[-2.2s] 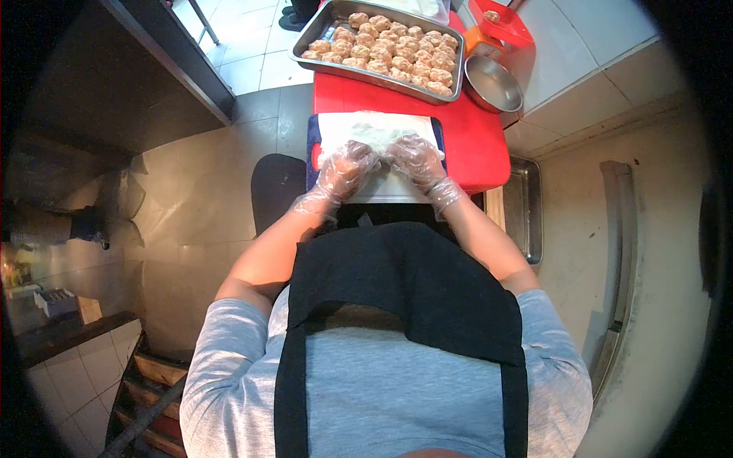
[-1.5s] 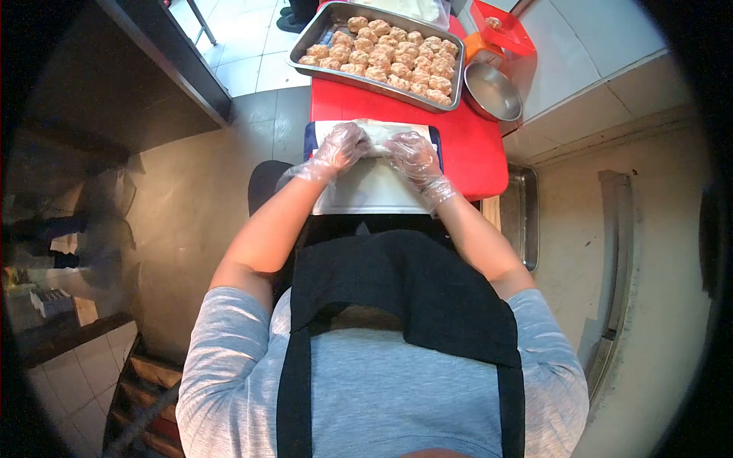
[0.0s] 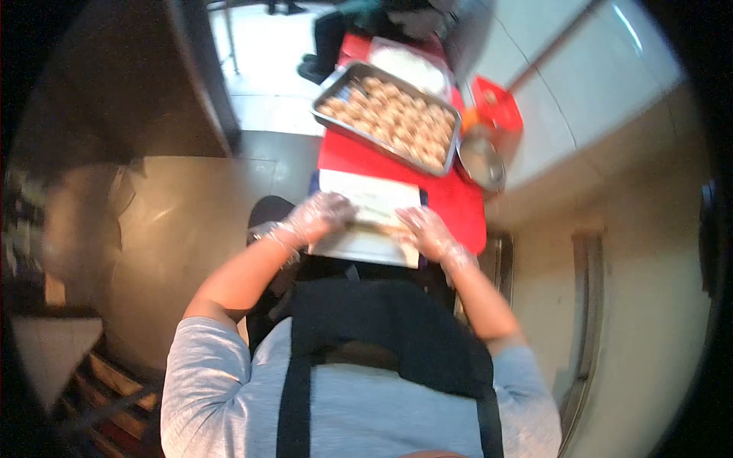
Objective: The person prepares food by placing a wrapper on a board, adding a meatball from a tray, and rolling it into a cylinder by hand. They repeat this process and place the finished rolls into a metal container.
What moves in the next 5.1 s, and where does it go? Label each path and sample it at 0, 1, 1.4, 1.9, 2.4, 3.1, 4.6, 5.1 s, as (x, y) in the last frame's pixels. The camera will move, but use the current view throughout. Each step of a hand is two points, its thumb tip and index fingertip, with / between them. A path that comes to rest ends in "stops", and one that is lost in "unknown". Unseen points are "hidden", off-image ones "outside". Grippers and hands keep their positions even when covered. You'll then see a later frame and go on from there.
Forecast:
left hand: (343, 224)/(360, 209) (361, 258)/(375, 223) (362, 259)/(377, 224) (368, 257)/(384, 216) (371, 257)/(384, 215) (370, 259)/(380, 217) (369, 259)/(376, 220) (342, 202)/(348, 196)
right hand: (400, 233)/(400, 212) (610, 216)/(607, 213) (611, 216)/(609, 213) (548, 124)/(533, 128) (483, 120)/(480, 125) (392, 222)/(390, 203) (379, 206)/(371, 187) (388, 220)/(390, 208)

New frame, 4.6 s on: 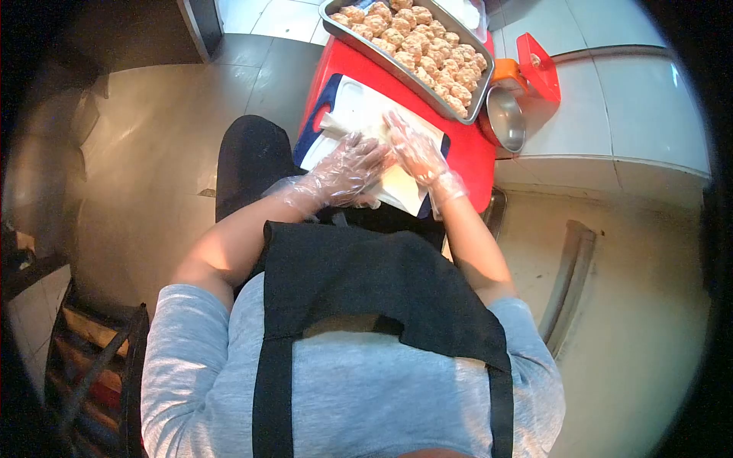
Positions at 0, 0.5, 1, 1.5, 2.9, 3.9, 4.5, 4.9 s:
filled spring roll: (373, 147) (377, 144) (376, 164) (374, 162) (387, 124) (456, 101) (473, 163) (453, 173)
left hand: (370, 205)/(386, 161) (349, 133)/(357, 128) (340, 158)/(345, 147) (348, 160)/(355, 147) (365, 119)/(369, 108) (505, 118)/(486, 121) (531, 171)/(506, 167) (509, 165)/(493, 159)
right hand: (391, 144)/(385, 120) (398, 163)/(402, 148) (406, 185)/(407, 172) (388, 173)/(386, 163) (398, 135)/(403, 129) (417, 162)/(424, 147) (422, 189)/(417, 173) (413, 187)/(400, 160)

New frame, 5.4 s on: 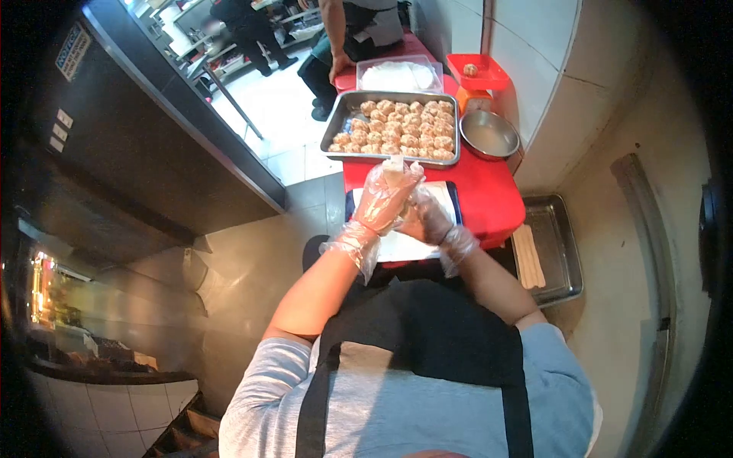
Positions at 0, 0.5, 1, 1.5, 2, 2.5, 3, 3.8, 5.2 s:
filled spring roll: (399, 192) (391, 207) (390, 207) (398, 212) (393, 209) (391, 209) (392, 205) (393, 212) (404, 174)
left hand: (418, 181)/(412, 174) (408, 211)/(420, 186) (423, 213)/(423, 191) (414, 211)/(422, 198) (410, 207)/(419, 194) (418, 213)/(420, 196) (415, 197)/(415, 186) (420, 212)/(427, 195) (425, 252)/(411, 236)
right hand: (392, 226)/(391, 195) (394, 211)/(385, 194) (394, 205)/(390, 193) (402, 211)/(389, 184) (422, 195)/(406, 190) (394, 232)/(390, 193) (407, 197)/(399, 187) (406, 211)/(394, 197) (400, 169)/(381, 173)

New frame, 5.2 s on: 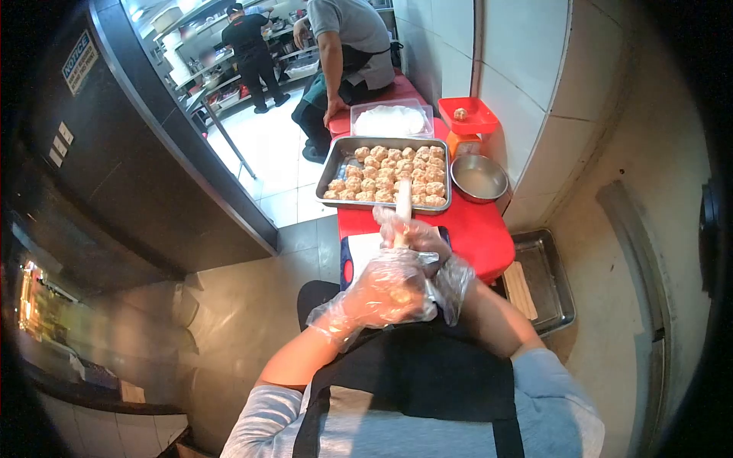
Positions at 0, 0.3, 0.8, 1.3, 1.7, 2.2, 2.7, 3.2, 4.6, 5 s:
filled spring roll: (402, 227) (411, 213) (403, 249) (396, 248) (398, 256) (395, 256) (396, 258) (394, 261) (382, 248) (386, 247)
left hand: (424, 301)/(410, 287) (389, 265)/(372, 250) (416, 251)/(410, 244) (417, 245)/(412, 243) (412, 250)/(409, 234) (412, 254)/(406, 241) (413, 245)/(412, 240) (409, 250)/(411, 240) (397, 242)/(397, 237) (404, 253)/(412, 245)
right hand: (398, 221)/(379, 224) (393, 215)/(395, 213) (395, 269)/(393, 250) (407, 259)/(407, 231) (392, 261)/(393, 249) (392, 254)/(392, 247) (399, 247)/(399, 238) (392, 260)/(388, 244) (411, 241)/(402, 230) (409, 262)/(396, 243)

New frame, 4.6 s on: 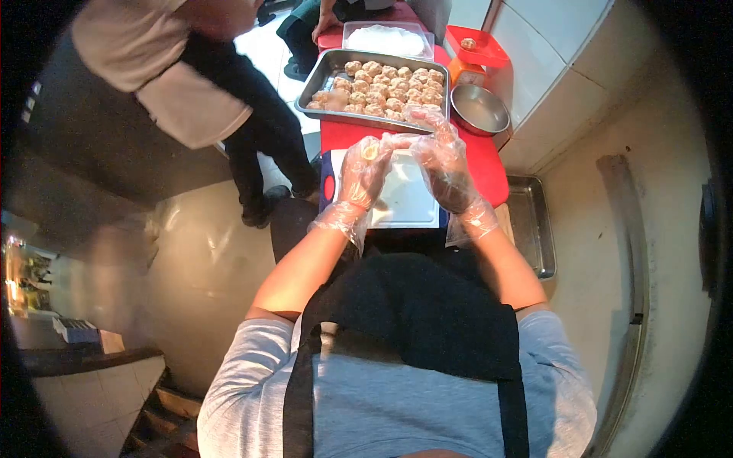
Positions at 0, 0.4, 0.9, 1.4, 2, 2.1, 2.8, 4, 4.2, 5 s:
filled spring roll: (372, 163) (378, 161) (378, 181) (382, 143) (389, 156) (389, 160) (379, 178) (395, 175) (379, 195) (386, 184)
left hand: (393, 156)/(392, 151) (402, 168)/(413, 159) (408, 183)/(419, 164) (404, 137)/(403, 135) (410, 155)/(411, 157) (412, 158)/(414, 152) (412, 169)/(418, 147) (394, 152)/(405, 141) (320, 169)/(319, 167) (368, 172)/(365, 165)
right hand: (416, 152)/(403, 140) (410, 177)/(396, 154) (395, 187)/(386, 161) (368, 187)/(374, 159) (414, 138)/(399, 132) (389, 148)/(378, 136) (391, 162)/(385, 151) (449, 126)/(426, 120) (448, 166)/(445, 158) (377, 205)/(372, 186)

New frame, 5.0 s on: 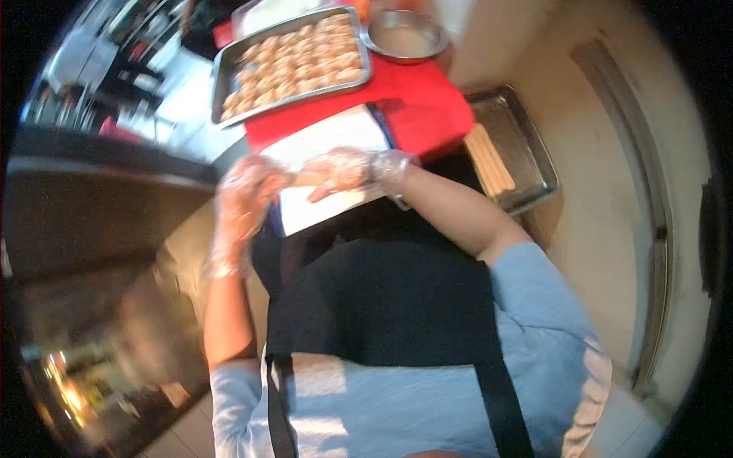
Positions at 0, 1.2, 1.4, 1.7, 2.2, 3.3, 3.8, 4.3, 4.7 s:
filled spring roll: (312, 177) (500, 152) (496, 151) hidden hidden hidden hidden hidden hidden
round white wrapper sheet: (281, 9) (281, 9) (281, 9) (281, 9) (281, 9) (266, 10) (239, 39) (323, 112) (328, 159)
left hand: (281, 180)/(274, 173) (308, 208)/(300, 185) (310, 208)/(300, 187) (308, 209)/(297, 189) (315, 214)/(298, 178) (301, 163)/(283, 132) (290, 163)/(259, 134) (251, 159)/(225, 127) (270, 163)/(255, 147)
right hand: (314, 201)/(306, 179) (510, 165)/(506, 155) (506, 158)/(504, 150) (475, 125)/(481, 113) (488, 94)/(491, 85) outside (216, 5)/(194, 15) (326, 63)/(297, 35) (364, 147)/(356, 137)

